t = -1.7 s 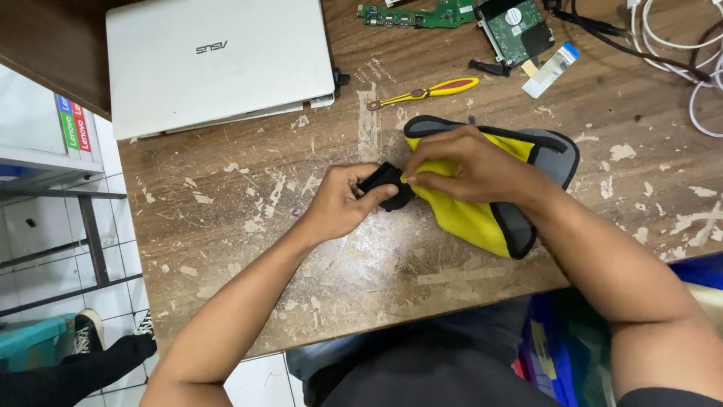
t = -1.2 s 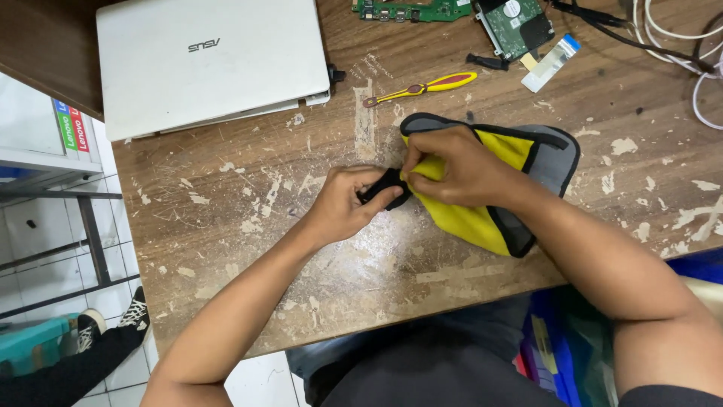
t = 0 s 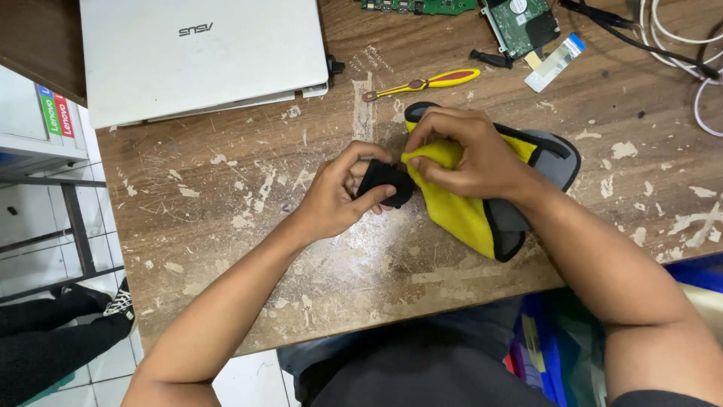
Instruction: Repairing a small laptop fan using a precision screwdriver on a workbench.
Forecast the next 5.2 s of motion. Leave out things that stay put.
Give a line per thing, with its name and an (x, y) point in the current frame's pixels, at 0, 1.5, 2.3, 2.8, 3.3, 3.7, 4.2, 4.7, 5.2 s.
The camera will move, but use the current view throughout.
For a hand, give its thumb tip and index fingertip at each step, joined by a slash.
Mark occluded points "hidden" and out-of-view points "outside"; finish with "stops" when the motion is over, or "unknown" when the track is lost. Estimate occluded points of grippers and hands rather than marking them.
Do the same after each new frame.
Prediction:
small black laptop fan: (386, 183) (379, 183) (380, 181) (380, 187) (378, 175) (375, 174) stops
yellow and grey microfiber cloth: (489, 181) (484, 177) (481, 174) (483, 175) (483, 172) (483, 174) (475, 178) stops
left hand: (390, 192)/(392, 158) (386, 183)/(378, 145) (388, 182)/(383, 152) (393, 188)/(389, 157) (386, 179)/(383, 156) (383, 175)/(382, 164) (375, 166)/(373, 154) (377, 171)/(373, 157) (381, 171)/(378, 159)
right hand: (412, 158)/(407, 151) (398, 172)/(397, 174) (402, 166)/(394, 164) (400, 178)/(395, 173) (408, 158)/(402, 155) (404, 171)/(401, 171) (409, 174)/(412, 177) (402, 158)/(397, 161) (398, 164)/(397, 162)

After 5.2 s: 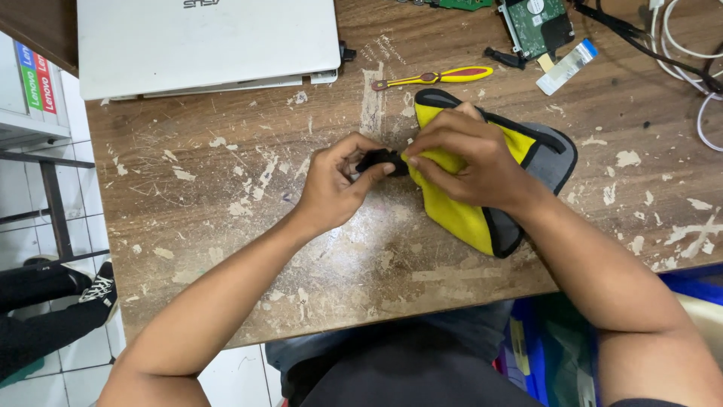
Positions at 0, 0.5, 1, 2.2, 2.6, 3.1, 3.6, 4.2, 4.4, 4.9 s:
left hand: (390, 164)/(388, 152) (376, 154)/(367, 146) (383, 163)/(375, 151) (394, 174)/(385, 163) (386, 165)/(377, 155) (382, 161)/(371, 152) (392, 175)/(368, 165) (395, 181)/(374, 170) (395, 181)/(373, 170) (395, 176)/(375, 164)
right hand: (409, 158)/(409, 155) (407, 159)/(405, 158) (407, 155)/(407, 156) (407, 156)/(405, 153) (408, 155)/(405, 152) (414, 145)/(411, 142) (410, 150)/(405, 148) (417, 156)/(411, 152) (427, 140)/(421, 137) (416, 156)/(411, 152)

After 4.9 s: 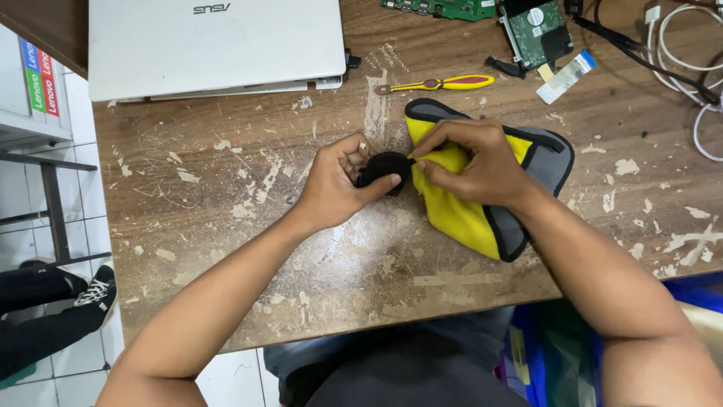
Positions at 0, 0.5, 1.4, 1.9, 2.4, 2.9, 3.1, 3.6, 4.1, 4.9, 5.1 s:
left hand: (397, 180)/(378, 168) (397, 184)/(379, 169) (396, 182)/(379, 166) (398, 185)/(384, 170) (396, 191)/(385, 178) (403, 198)/(394, 187) (403, 199)/(401, 185) (395, 179)/(391, 162) (404, 197)/(398, 190) (402, 183)/(388, 180) (401, 174)/(390, 175)
right hand: (418, 161)/(414, 156) (418, 155)/(413, 151) (438, 158)/(438, 149) (420, 162)/(420, 158) (416, 166)/(412, 163) (413, 166)/(413, 158) (410, 171)/(411, 166) (415, 169)/(415, 164) (411, 173)/(407, 163) (406, 165)/(406, 162) (406, 162)/(405, 159)

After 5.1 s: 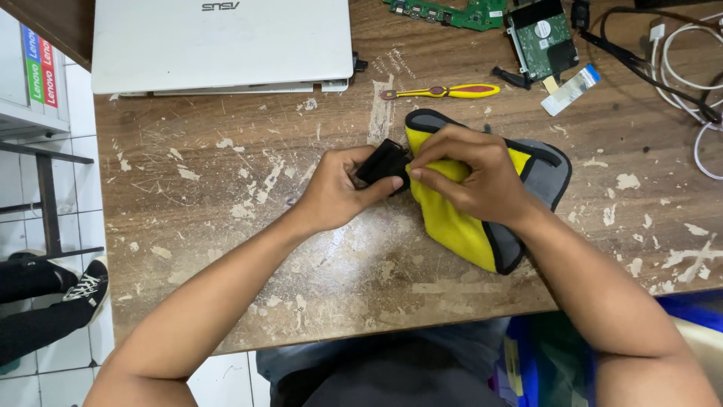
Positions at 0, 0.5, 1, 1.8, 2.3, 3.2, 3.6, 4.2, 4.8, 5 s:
left hand: (405, 181)/(394, 181) (402, 189)/(390, 193) (406, 184)/(388, 193) (404, 188)/(397, 188) (407, 188)/(400, 189) (405, 187)/(403, 178) (404, 184)/(394, 173) (399, 180)/(383, 164) (401, 188)/(390, 169) (401, 187)/(388, 169)

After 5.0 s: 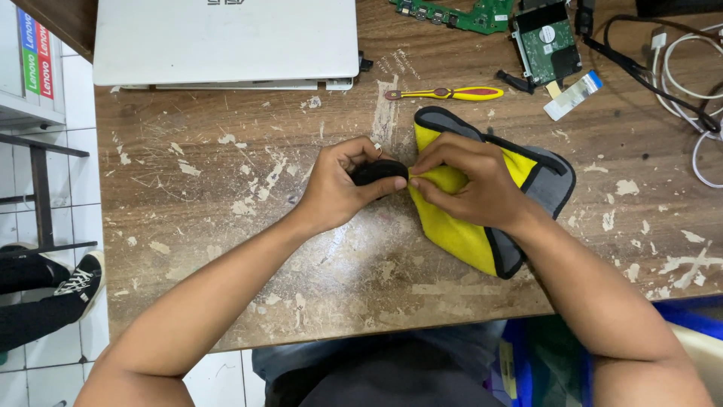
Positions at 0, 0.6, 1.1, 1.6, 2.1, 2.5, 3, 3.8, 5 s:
small black laptop fan: (378, 173) (390, 180) (397, 185) (393, 177) stops
left hand: (404, 187)/(391, 169) (409, 190)/(405, 173) (408, 192)/(408, 175) (403, 182)/(397, 164) (405, 191)/(400, 172) (404, 189)/(401, 172) (404, 187)/(402, 173) (405, 186)/(396, 176) (407, 184)/(400, 168)
right hand: (410, 179)/(411, 173) (421, 178)/(422, 173) (430, 179)/(433, 178) (437, 162)/(438, 152) (419, 172)/(416, 166) (418, 173)/(409, 166) (416, 179)/(414, 173) (419, 174)/(414, 169) (415, 174)/(420, 171)

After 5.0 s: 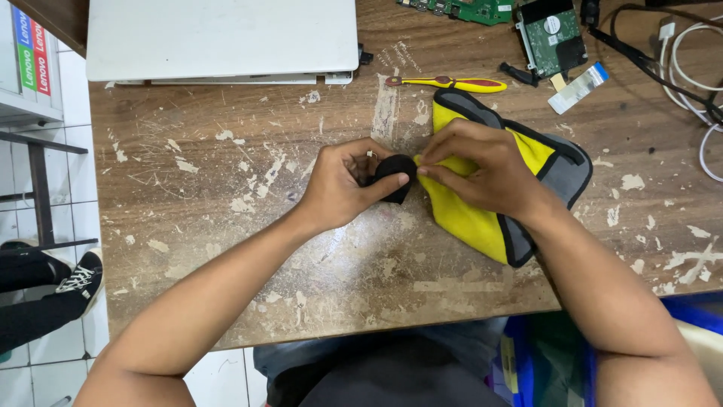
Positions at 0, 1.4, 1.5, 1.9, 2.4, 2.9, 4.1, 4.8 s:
small black laptop fan: (393, 177) (391, 184) (392, 182) (388, 175) (386, 173) (393, 175) (390, 167) (386, 163)
left hand: (408, 180)/(402, 164) (409, 191)/(410, 175) (407, 190)/(403, 175) (403, 179)/(393, 167) (399, 177)/(386, 165) (403, 183)/(390, 170) (400, 169)/(385, 151) (392, 168)/(378, 146)

